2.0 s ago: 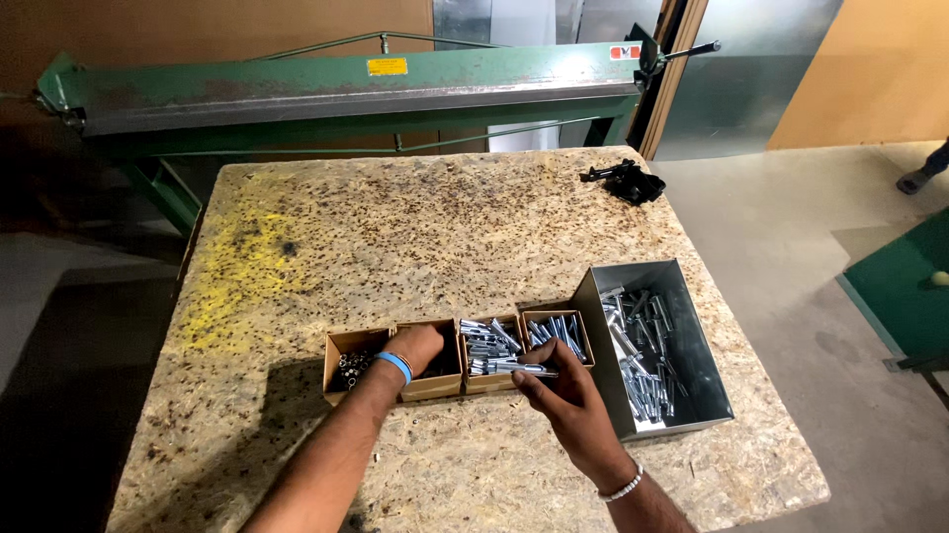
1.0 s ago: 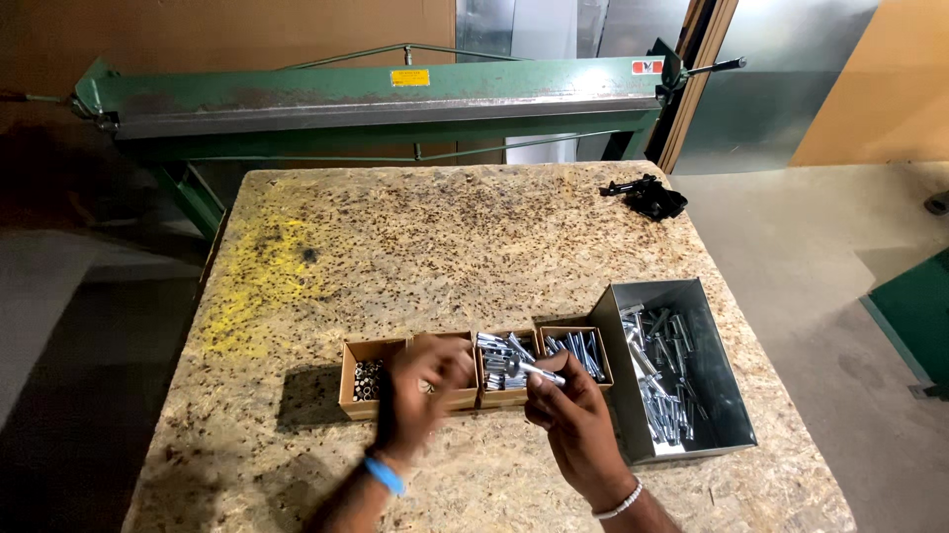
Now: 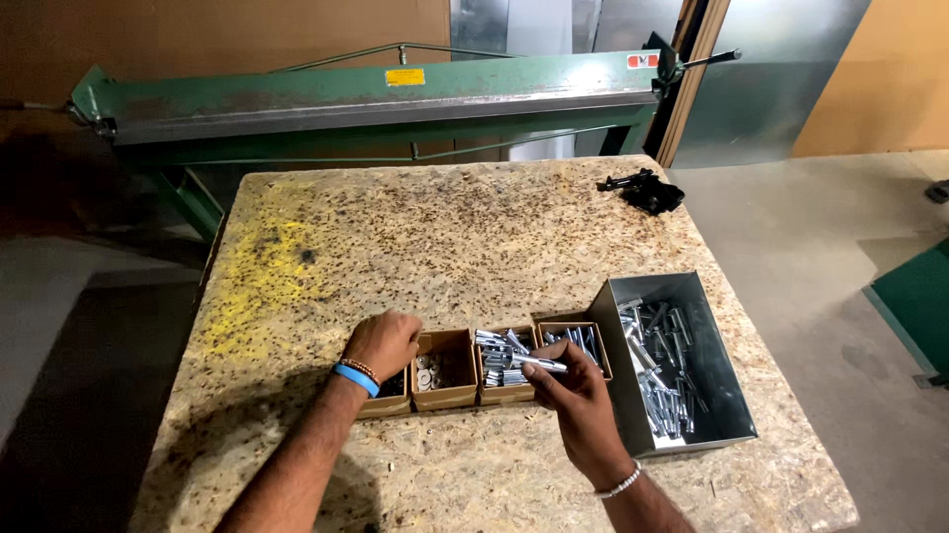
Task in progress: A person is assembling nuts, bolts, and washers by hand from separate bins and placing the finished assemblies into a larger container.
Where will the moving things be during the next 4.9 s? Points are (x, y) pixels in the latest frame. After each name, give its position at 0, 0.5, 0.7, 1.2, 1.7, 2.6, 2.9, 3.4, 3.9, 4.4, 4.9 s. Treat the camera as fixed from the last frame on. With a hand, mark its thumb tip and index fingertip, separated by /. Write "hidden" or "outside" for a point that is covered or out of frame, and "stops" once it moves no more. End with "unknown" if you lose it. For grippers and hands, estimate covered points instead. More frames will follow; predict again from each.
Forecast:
silver sleeved anchor bolt: (540, 363) (520, 359) (514, 359) (510, 346) (495, 346) (484, 355) stops
flat metal washer: (509, 357) hidden hidden hidden hidden (459, 351) stops
left hand: (405, 343)/(404, 351) (369, 380)/(378, 382) (370, 379)/(379, 383) (367, 380)/(376, 382) (378, 367)/(382, 371) (457, 357)/(455, 343) (457, 361)/(456, 345) (451, 364)/(452, 350) (455, 365)/(458, 345) (447, 362)/(449, 344) (443, 358)/(445, 349)
right hand: (525, 367)/(538, 367) (506, 370)/(516, 361) (501, 371)/(509, 357) (500, 355)/(505, 344) (492, 351)/(492, 341) (485, 363)/(476, 345) (485, 363)/(476, 347) stops

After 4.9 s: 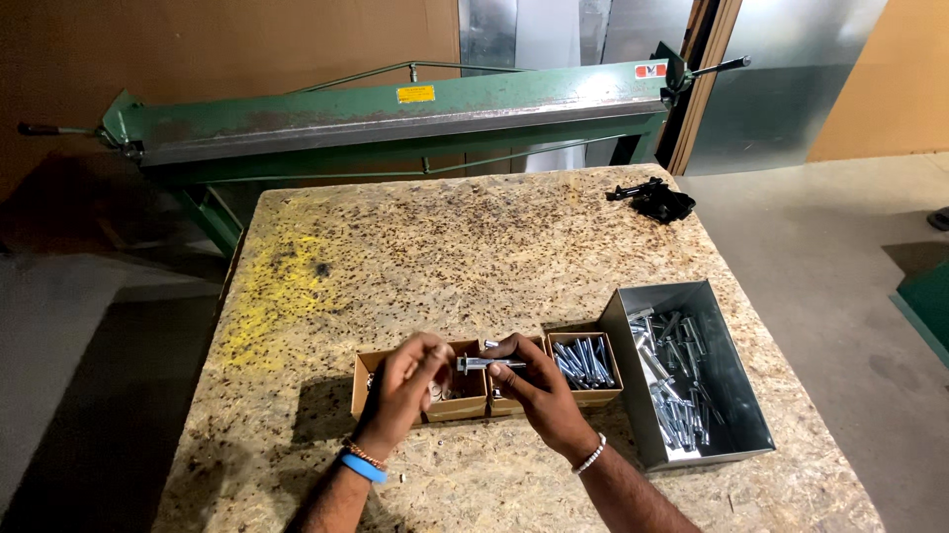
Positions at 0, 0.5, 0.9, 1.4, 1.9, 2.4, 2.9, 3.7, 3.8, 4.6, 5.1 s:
silver sleeved anchor bolt: (488, 363) (488, 364) (477, 354) (471, 338) (471, 340) (475, 343) (478, 356) (475, 350) (474, 351) (497, 381) (690, 346)
flat metal washer: (466, 363) (466, 365) (451, 358) (448, 351) (447, 352) (450, 354) (456, 361) hidden hidden hidden hidden
left hand: (450, 367)/(453, 358) (449, 367)/(457, 355) (450, 357)/(451, 376) (444, 351)/(447, 373) (442, 350)/(445, 371) (448, 354)/(449, 373) (452, 357)/(451, 379) (452, 356)/(450, 376) (453, 356)/(450, 377) (472, 378)/(469, 395) (462, 397)/(469, 417)
right hand: (491, 370)/(489, 360) (491, 372)/(489, 362) (485, 366)/(505, 331) (494, 347)/(499, 319) (494, 348)/(502, 315) (508, 345)/(514, 323) (502, 362)/(498, 339) (499, 352)/(501, 336) (498, 352)/(502, 339) (517, 385)/(513, 378) (694, 357)/(702, 353)

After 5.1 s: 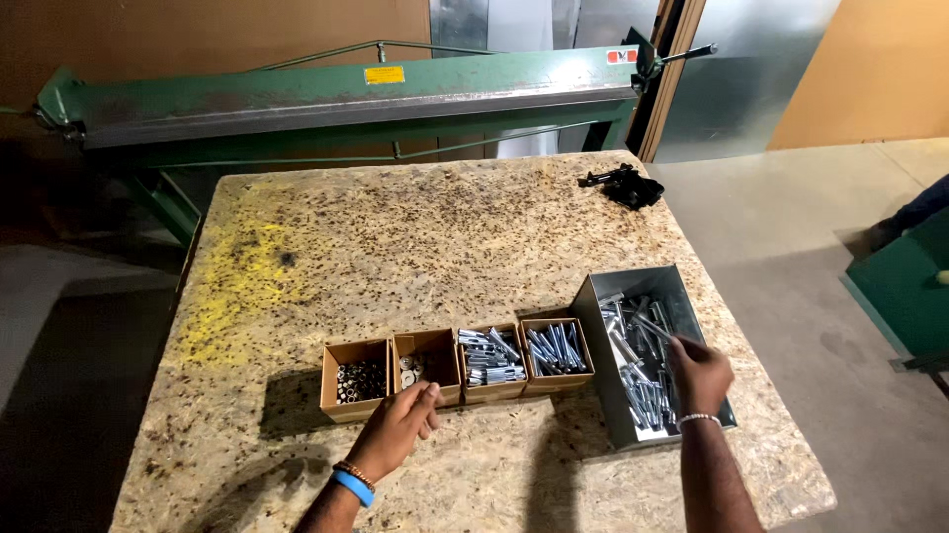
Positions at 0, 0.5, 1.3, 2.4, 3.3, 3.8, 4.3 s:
silver threaded bolt: hidden hidden hidden (494, 362) (506, 390) (506, 397) (493, 377)
slotted metal sleeve: hidden hidden hidden (453, 371) (457, 397) (462, 402) (482, 376)
left hand: (434, 388)/(443, 408) (413, 391)/(422, 417) (475, 356)/(476, 342) (442, 385)/(443, 367) (441, 407)/(441, 390) (444, 412)/(443, 397) (433, 388)/(448, 355)
right hand: (661, 340)/(668, 336) (614, 372)/(618, 340) (569, 328)/(564, 327) (501, 369)/(492, 366) (488, 391)/(478, 388) (475, 412)/(469, 395) (496, 381)/(491, 382)

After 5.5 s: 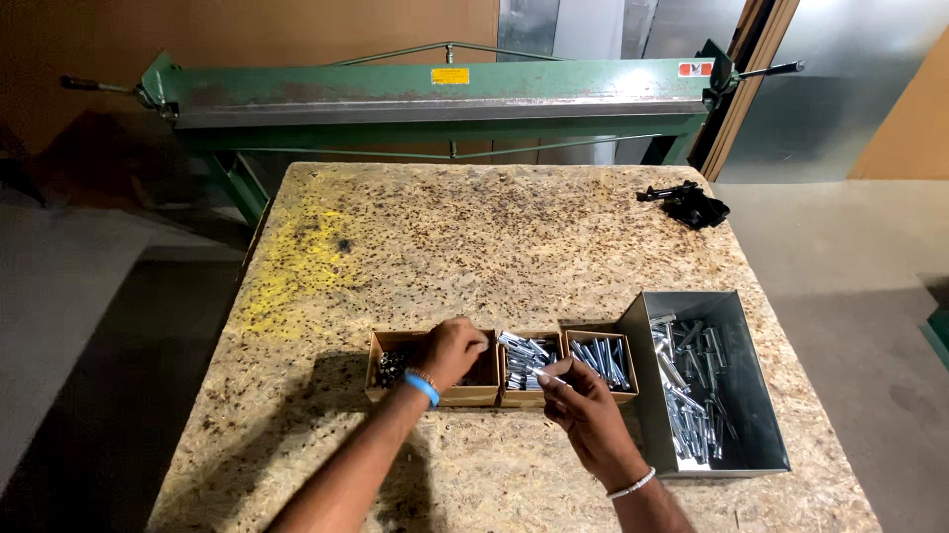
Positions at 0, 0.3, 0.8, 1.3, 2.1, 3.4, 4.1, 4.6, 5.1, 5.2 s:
silver threaded bolt: (555, 379) (530, 379) (524, 376) (526, 370) (522, 372) (519, 419) (523, 421) (525, 428) (522, 412) (522, 410)
slotted metal sleeve: (546, 376) (525, 378) (519, 373) (526, 370) (522, 372) (516, 419) (516, 418) (517, 425) (519, 410) (519, 409)
flat metal washer: hidden (503, 360) (513, 370) (515, 366) (511, 370) (495, 414) (494, 415) (494, 424) (495, 407) (497, 406)
small hex nut: hidden hidden hidden hidden (442, 359) (489, 413) (486, 417) (487, 427) (488, 410) (491, 409)
left hand: (478, 352)/(482, 351) (503, 370)/(503, 360) (463, 355)/(461, 346) (394, 373)/(400, 375) (438, 366)/(440, 363) (495, 416)/(487, 412) (485, 429)/(489, 416) (488, 429)/(471, 437) (486, 420)/(491, 399) (481, 418)/(492, 399)
right hand: (544, 381)/(547, 381) (524, 381)/(525, 385) (521, 378)/(528, 386) (525, 377)/(531, 380) (516, 380)/(521, 384) (506, 424)/(520, 425) (510, 431)/(523, 423) (508, 435)/(516, 425) (512, 416)/(520, 414) (512, 415)/(520, 413)

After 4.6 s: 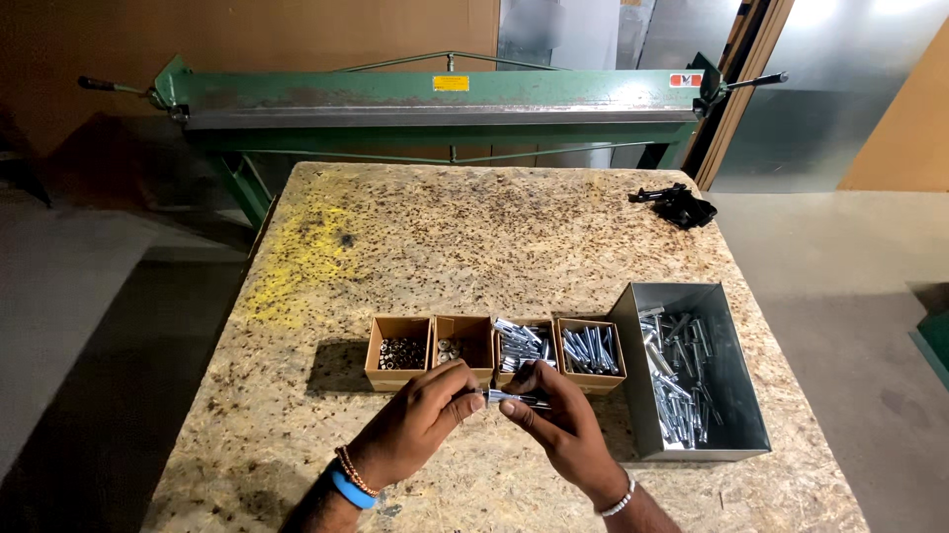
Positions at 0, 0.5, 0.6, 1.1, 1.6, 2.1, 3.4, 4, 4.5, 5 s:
silver threaded bolt: (517, 398) (515, 384) (515, 383) (512, 378) (521, 389) (692, 359) hidden hidden hidden hidden
slotted metal sleeve: (510, 397) (512, 384) (512, 383) (509, 379) (518, 389) (692, 359) hidden hidden hidden hidden
small hex nut: (482, 395) (483, 379) (485, 379) (482, 375) (494, 386) hidden hidden hidden hidden hidden
silver threaded bolt: hidden hidden hidden hidden hidden hidden hidden (610, 353) (543, 384) (536, 393)
slotted metal sleeve: hidden hidden hidden hidden hidden hidden hidden (534, 353) (518, 381) (509, 390)
left hand: (482, 396)/(466, 405) (481, 387)/(486, 370) (476, 388)/(487, 370) (471, 379)/(473, 376) (495, 391)/(488, 395) (495, 389)/(490, 395) (523, 375)/(519, 365) (526, 357)/(527, 352) (493, 378)/(500, 374) (484, 387)/(492, 379)
right hand: (502, 405)/(509, 396) (505, 390)/(513, 388) (505, 388)/(514, 388) (501, 385)/(511, 381) (516, 393)/(523, 394) (674, 366)/(686, 354) (581, 348)/(584, 342) (611, 358)/(604, 351) (552, 386)/(548, 387) (543, 391)/(542, 397)

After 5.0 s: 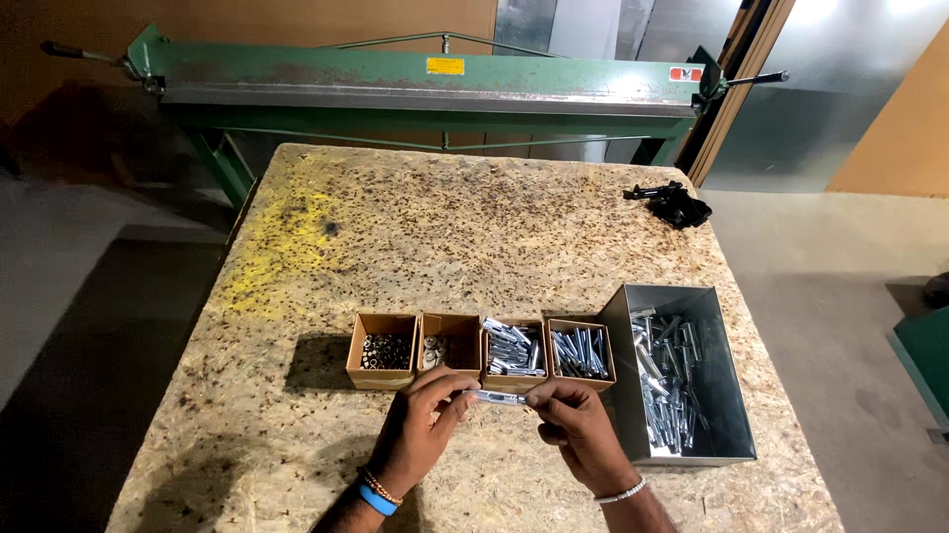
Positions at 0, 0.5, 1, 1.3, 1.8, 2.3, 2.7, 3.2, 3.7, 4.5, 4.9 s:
silver threaded bolt: (525, 400) (520, 406) (517, 405) (528, 398) (536, 390) (518, 387) (497, 386) (511, 390) (514, 385) (519, 384) (505, 390)
slotted metal sleeve: (497, 397) (507, 405) (514, 402) (525, 396) (536, 390) (518, 387) (497, 386) (511, 390) (514, 385) (519, 384) (505, 390)
flat metal washer: hidden hidden hidden hidden hidden (470, 347) (480, 372) (501, 375) (504, 374) (508, 372) (495, 380)
left hand: (471, 395)/(480, 386) (493, 408)/(492, 393) (439, 359)/(440, 364) (439, 357)/(443, 360) (439, 357)/(444, 359) (465, 350)/(469, 348) (474, 389)/(481, 368) (421, 348)/(427, 336) (385, 364)/(388, 364) (386, 354)/(392, 355) (433, 360)/(431, 362)
right hand: (532, 398)/(531, 404) (519, 393)/(509, 400) (512, 398)/(520, 404) (525, 390)/(531, 397) (532, 383)/(538, 392) (517, 387)/(522, 395) (495, 388)/(501, 396) (510, 384)/(517, 390) (513, 378)/(523, 386) (517, 378)/(530, 388) (501, 387)/(512, 393)

